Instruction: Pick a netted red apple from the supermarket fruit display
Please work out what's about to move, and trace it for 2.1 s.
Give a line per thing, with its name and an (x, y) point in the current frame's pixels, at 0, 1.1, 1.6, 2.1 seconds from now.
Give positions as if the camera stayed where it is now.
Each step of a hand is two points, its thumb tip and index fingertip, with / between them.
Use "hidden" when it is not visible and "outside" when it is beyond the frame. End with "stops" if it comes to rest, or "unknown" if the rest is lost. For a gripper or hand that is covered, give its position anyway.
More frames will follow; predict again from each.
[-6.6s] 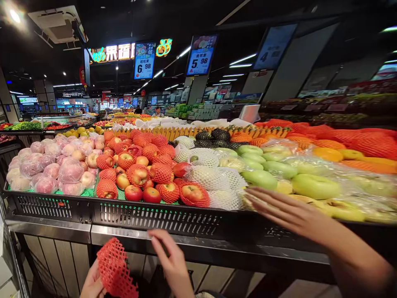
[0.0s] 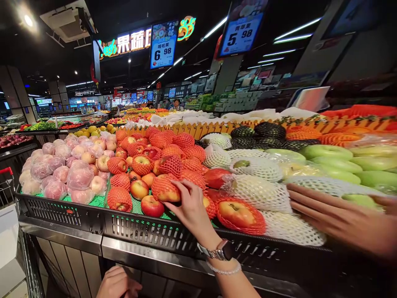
large red apple: (166, 190) (179, 205) (185, 211) (180, 204)
right hand: (168, 197)/(170, 180) (174, 207)/(189, 195) (179, 212)/(191, 196) (179, 210)/(177, 194)

